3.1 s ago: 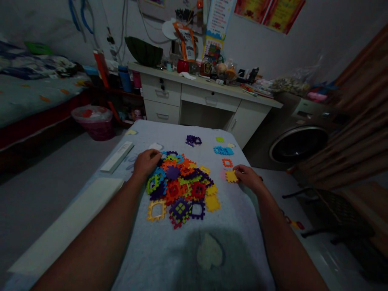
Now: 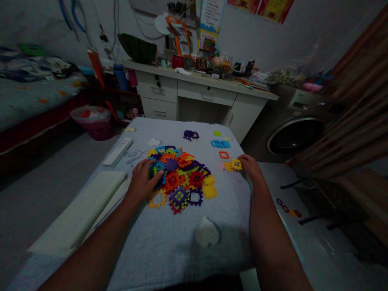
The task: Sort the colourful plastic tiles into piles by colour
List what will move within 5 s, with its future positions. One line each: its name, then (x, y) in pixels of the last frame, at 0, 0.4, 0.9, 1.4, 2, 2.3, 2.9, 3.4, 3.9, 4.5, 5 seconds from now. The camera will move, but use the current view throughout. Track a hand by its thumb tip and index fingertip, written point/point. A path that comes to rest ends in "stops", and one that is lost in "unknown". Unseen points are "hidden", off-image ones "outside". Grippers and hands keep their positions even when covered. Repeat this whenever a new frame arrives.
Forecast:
orange plastic tile: hidden hidden hidden hidden hidden hidden hidden (188, 158) (200, 153) (236, 150) (232, 155)
left hand: (161, 171)/(157, 163) (161, 171)/(157, 163) (161, 171)/(157, 162) (167, 174)/(161, 162) (163, 171)/(158, 158) (175, 182)/(168, 161) (174, 183)/(164, 160) (170, 176)/(164, 162) (163, 171)/(160, 162) stops
right hand: (241, 161)/(237, 161) (238, 160)/(235, 158) (211, 174)/(208, 169) (198, 170)/(195, 164) (192, 175)/(183, 169) (192, 169)/(184, 164) (176, 165)/(167, 161) (193, 161)/(188, 158) (202, 156)/(199, 152) (238, 155)/(235, 148) (233, 159)/(232, 154)

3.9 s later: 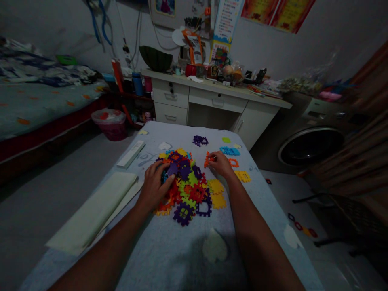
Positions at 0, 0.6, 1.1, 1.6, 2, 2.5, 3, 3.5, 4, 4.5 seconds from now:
orange plastic tile: (209, 159) (246, 158) (242, 163) stops
purple ring tile: (197, 172) (197, 172) (197, 172) (197, 172) (197, 172) (199, 172) (207, 159) (203, 143) stops
right hand: (211, 162)/(208, 158) (248, 164)/(245, 156) (243, 167)/(241, 162) (241, 161)/(239, 156) (204, 173)/(200, 168) (204, 171)/(202, 168) (212, 158)/(213, 156) (206, 144)/(209, 143) unknown

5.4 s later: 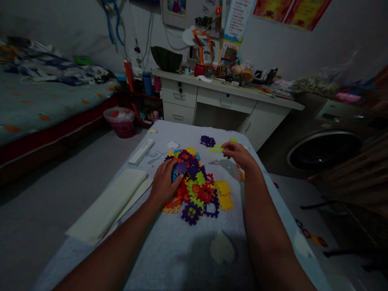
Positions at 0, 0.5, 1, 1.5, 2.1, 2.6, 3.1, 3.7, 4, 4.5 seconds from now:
lime green cut-out tile: (216, 150) (241, 141) (237, 142) stops
purple plastic tile: (202, 171) (202, 171) (202, 171) (202, 171) (203, 169) (209, 170) (212, 146) (202, 140) stops
purple square tile: (193, 170) (193, 170) (193, 170) (193, 170) (193, 170) (193, 170) (193, 170) (193, 170) (193, 170) (194, 162)
right hand: (223, 153)/(222, 148) (242, 143)/(244, 141) (237, 139)/(237, 140) (241, 140)/(241, 139) (209, 171)/(200, 166) (215, 169)/(211, 167) (213, 148)/(214, 146) (201, 143)/(204, 139) (206, 146)/(205, 142) (198, 165)/(194, 160)

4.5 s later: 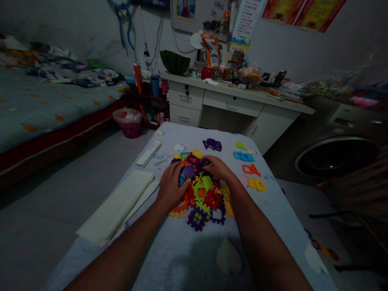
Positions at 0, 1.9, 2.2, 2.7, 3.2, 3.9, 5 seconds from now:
purple square tile: (201, 166) (218, 146) (218, 145) (218, 145) hidden hidden hidden
purple window tile: hidden (199, 161) (199, 161) (199, 160) (207, 147) (212, 143) (215, 144)
left hand: (189, 178)/(185, 165) (182, 174)/(181, 164) stops
right hand: (204, 169)/(200, 163) (222, 142)/(223, 141) (209, 153)/(207, 150) (196, 165)/(195, 159) (211, 148)/(213, 145) (214, 142)/(214, 140) (204, 155)/(204, 153)

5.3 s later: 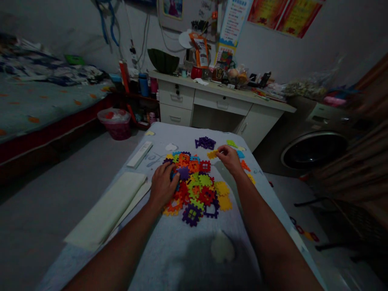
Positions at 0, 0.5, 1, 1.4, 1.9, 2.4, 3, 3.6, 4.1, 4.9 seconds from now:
yellow plastic tile: (213, 154) (251, 178) (251, 179) (251, 179) hidden hidden (255, 186) stops
red window tile: (205, 167) (205, 167) (205, 167) (205, 167) (205, 167) (205, 167) (207, 167) (207, 167) (208, 167) (251, 200)
right hand: (217, 154)/(217, 153) (256, 173)/(254, 173) unknown

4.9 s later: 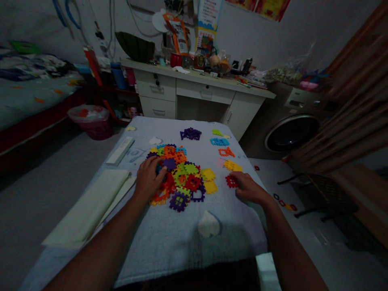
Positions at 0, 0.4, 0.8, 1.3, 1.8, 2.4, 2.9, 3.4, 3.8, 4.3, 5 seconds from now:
red window tile: (232, 181) (235, 183) (238, 186) stops
solid yellow tile: (208, 175) (208, 175) (208, 175) (208, 173) (210, 170) (226, 164) (227, 165) stops
solid lime green tile: hidden hidden hidden hidden (208, 174) (208, 174) (208, 174) (208, 173) (209, 172) (213, 167) (217, 136)
right hand: (238, 189)/(228, 176) (235, 190)/(229, 179) (233, 191)/(229, 179) (207, 180)/(209, 174) (213, 174)/(215, 175) (231, 163)/(230, 162) (233, 165)/(231, 164) (208, 176)/(210, 171) (210, 174)/(210, 176) (217, 164)/(214, 164) (222, 136)/(221, 133)

